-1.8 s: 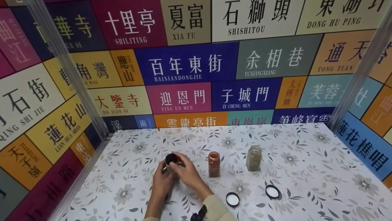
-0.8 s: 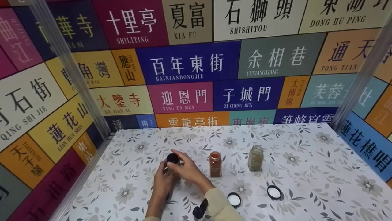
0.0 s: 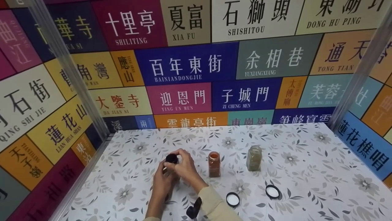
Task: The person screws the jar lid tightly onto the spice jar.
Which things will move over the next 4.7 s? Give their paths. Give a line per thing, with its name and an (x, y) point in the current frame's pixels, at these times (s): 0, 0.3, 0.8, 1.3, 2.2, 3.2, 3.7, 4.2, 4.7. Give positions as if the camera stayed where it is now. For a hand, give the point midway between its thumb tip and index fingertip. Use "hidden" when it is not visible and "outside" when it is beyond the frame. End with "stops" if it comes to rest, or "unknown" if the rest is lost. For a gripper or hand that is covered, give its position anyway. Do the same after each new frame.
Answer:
left hand: (176, 162) (176, 162) (175, 163) (176, 159) (179, 155) (211, 162) (216, 164) (219, 162) (219, 159)
right hand: (172, 156) (172, 156) (172, 156) (178, 150) (201, 142) (229, 149) (233, 158) (230, 176) (231, 195)

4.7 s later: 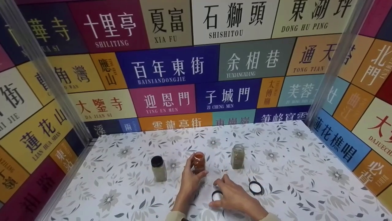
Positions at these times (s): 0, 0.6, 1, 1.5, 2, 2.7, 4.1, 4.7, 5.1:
black jar lid with white liner: (217, 196) (215, 193) (210, 185) (205, 168) (199, 154) stops
right hand: (215, 193) (215, 192) (210, 183) (201, 169) (198, 150) (200, 148) (201, 152) stops

